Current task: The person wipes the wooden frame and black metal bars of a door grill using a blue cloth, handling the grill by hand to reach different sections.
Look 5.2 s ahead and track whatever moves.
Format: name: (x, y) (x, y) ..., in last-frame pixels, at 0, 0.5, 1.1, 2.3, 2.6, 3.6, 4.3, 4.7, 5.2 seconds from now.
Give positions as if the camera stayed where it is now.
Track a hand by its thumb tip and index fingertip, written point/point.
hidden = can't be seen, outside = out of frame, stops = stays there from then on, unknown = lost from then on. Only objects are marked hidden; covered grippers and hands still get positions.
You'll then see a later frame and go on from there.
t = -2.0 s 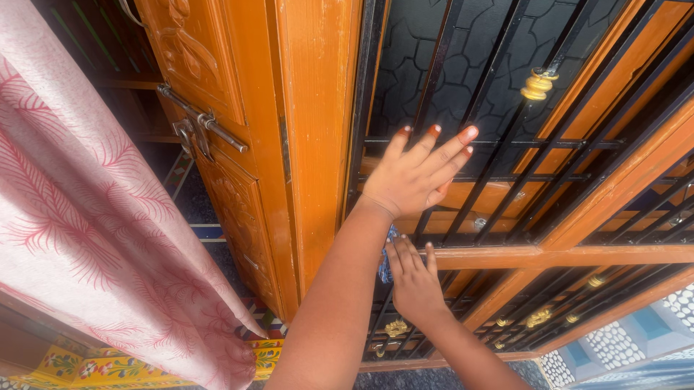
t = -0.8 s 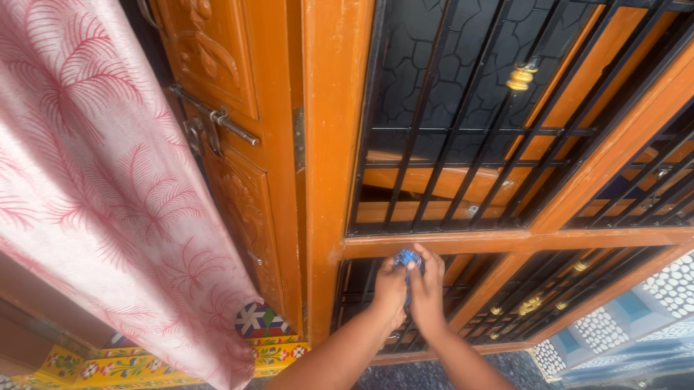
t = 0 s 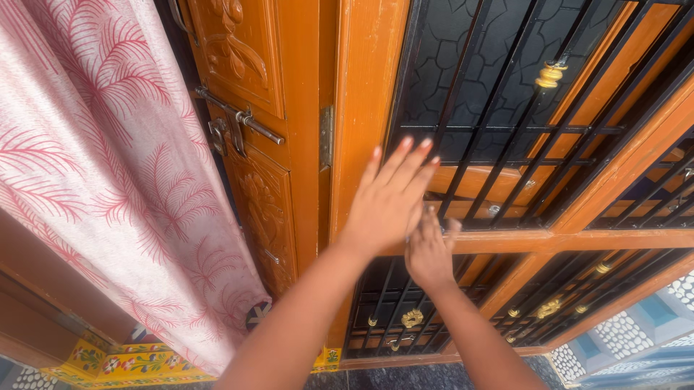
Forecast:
blue cloth: (417, 242) (418, 212) (436, 224) (378, 246) (374, 243) (389, 242) (399, 202) (401, 232) (401, 218)
left hand: (416, 194)/(429, 158) (409, 166)/(428, 130) (407, 165)/(427, 129) (406, 166)/(425, 130) (402, 166)/(422, 130) (403, 160)/(421, 132) (409, 165)/(418, 128) (404, 165)/(420, 131) (403, 165)/(412, 136)
right hand: (414, 236)/(415, 211) (417, 247)/(420, 216) (435, 242)/(443, 212) (390, 245)/(385, 216) (381, 236)/(386, 211) (395, 251)/(389, 224) (397, 193)/(396, 180) (402, 232)/(399, 208) (395, 229)/(407, 194)

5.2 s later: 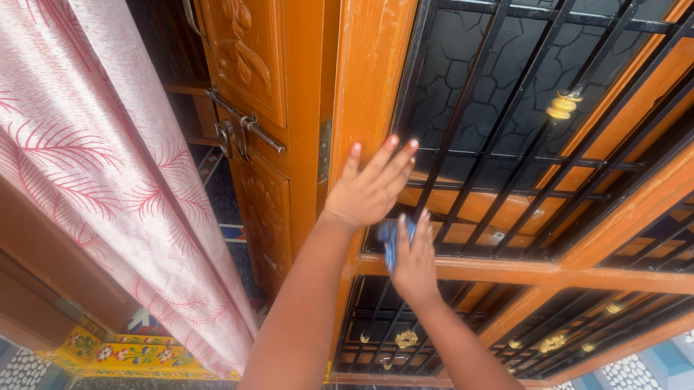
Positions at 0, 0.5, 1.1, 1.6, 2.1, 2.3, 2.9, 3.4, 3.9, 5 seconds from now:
blue cloth: (394, 239) (415, 198) (424, 232) (415, 205) (412, 216) (416, 211) (406, 231) (464, 210) (423, 251) (434, 258)
left hand: (397, 188)/(408, 159) (396, 184)/(400, 160) (399, 184)/(401, 166) (396, 182)/(395, 168) (396, 184)/(393, 173) (395, 184)/(392, 175) (395, 186)/(393, 175) (391, 185)/(386, 177) stops
right hand: (387, 250)/(401, 216) (399, 206)/(446, 177) (431, 252)/(430, 218) (433, 191)/(417, 188) (411, 208)/(411, 208) (402, 213)/(410, 204) (401, 225)/(404, 227) (467, 210)/(491, 191) (426, 239)/(439, 233) (429, 252)/(438, 237)

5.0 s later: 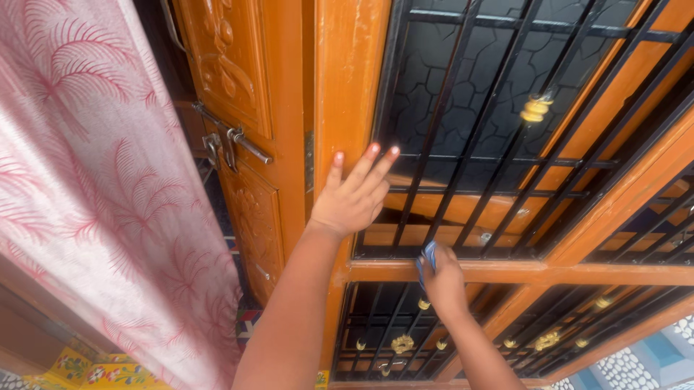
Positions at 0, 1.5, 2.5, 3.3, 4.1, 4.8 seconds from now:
blue cloth: (427, 261) (495, 195) (454, 251) (465, 229) (537, 202) (512, 210)
left hand: (381, 192)/(376, 183) (377, 194)/(370, 185) (377, 186)/(373, 180) (382, 187)/(380, 174) (467, 183)/(491, 153) (465, 181)/(492, 152)
right hand: (422, 256)/(430, 240) (482, 201)/(492, 193) (449, 255)/(455, 253) (468, 228)/(471, 228) (537, 215)/(544, 203) (510, 213)/(518, 206)

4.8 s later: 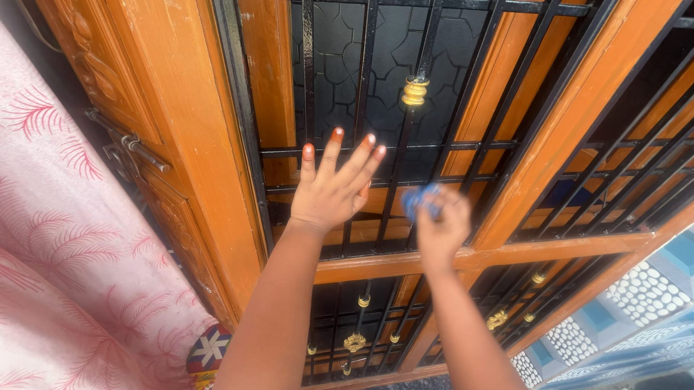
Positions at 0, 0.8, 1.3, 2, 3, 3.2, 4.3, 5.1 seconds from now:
blue cloth: (421, 203) (419, 209) (474, 201) (453, 212) (445, 237) (445, 242) (467, 169) (467, 165)
right hand: (420, 205)/(425, 198) (416, 209)/(423, 205) (484, 207)/(500, 184) (450, 214)/(463, 201) (443, 235)/(450, 232) (447, 246)/(449, 237) (471, 170)/(480, 163) (467, 186)/(494, 157)

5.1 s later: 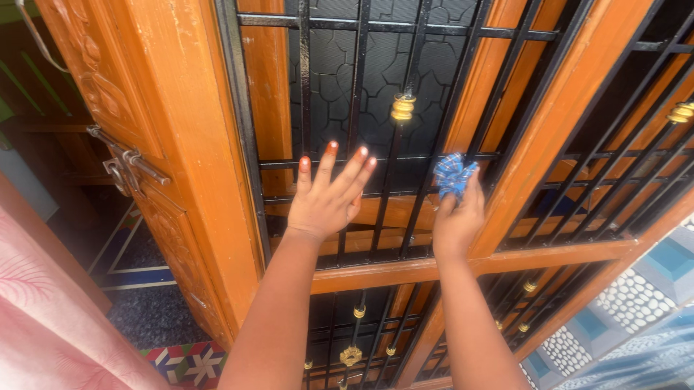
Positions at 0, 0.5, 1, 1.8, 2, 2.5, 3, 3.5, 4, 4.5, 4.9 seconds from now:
blue cloth: (453, 174) (454, 178) (433, 163) (420, 186) (422, 177) (420, 195) (382, 188) (388, 174) (387, 172) (385, 162) (382, 202)
left hand: (356, 188)/(372, 157) (355, 189)/(371, 160) (356, 189)/(373, 157) (357, 197)/(370, 159) (355, 196)/(369, 159) (357, 196)/(368, 159) (356, 198)/(367, 159) (356, 197)/(368, 159) (352, 193)/(365, 159) (341, 189)/(346, 151) (339, 190)/(345, 150)
right hand: (454, 194)/(478, 166) (460, 190)/(466, 169) (428, 187)/(447, 145) (410, 193)/(414, 197) (421, 180)/(425, 184) (419, 203)/(424, 195) (371, 203)/(385, 176) (376, 193)/(387, 164) (375, 194)/(386, 165) (370, 183)/(386, 144) (388, 217)/(385, 185)

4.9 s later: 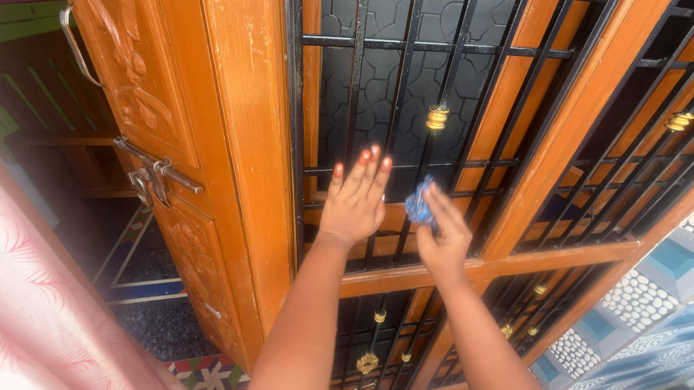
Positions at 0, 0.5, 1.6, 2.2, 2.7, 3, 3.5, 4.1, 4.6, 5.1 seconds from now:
blue cloth: (422, 205) (377, 198) (379, 196) (349, 200) (347, 197) (358, 179) (350, 169) (341, 149) (384, 170) (387, 154)
left hand: (377, 194)/(386, 156) (353, 184)/(346, 145) (365, 196)/(345, 149) (325, 172)/(333, 136) (321, 166)/(325, 134) (322, 167)/(321, 136) (324, 175)/(319, 138) (326, 173)/(322, 136) (328, 165)/(327, 133) (323, 165)/(329, 132)
right hand: (426, 219)/(426, 188) (372, 215)/(375, 193) (376, 212)/(377, 198) (338, 214)/(338, 198) (343, 213)/(343, 198) (356, 193)/(360, 175) (349, 192)/(357, 178) (322, 174)/(318, 149) (386, 203)/(387, 166) (364, 171)/(363, 156)

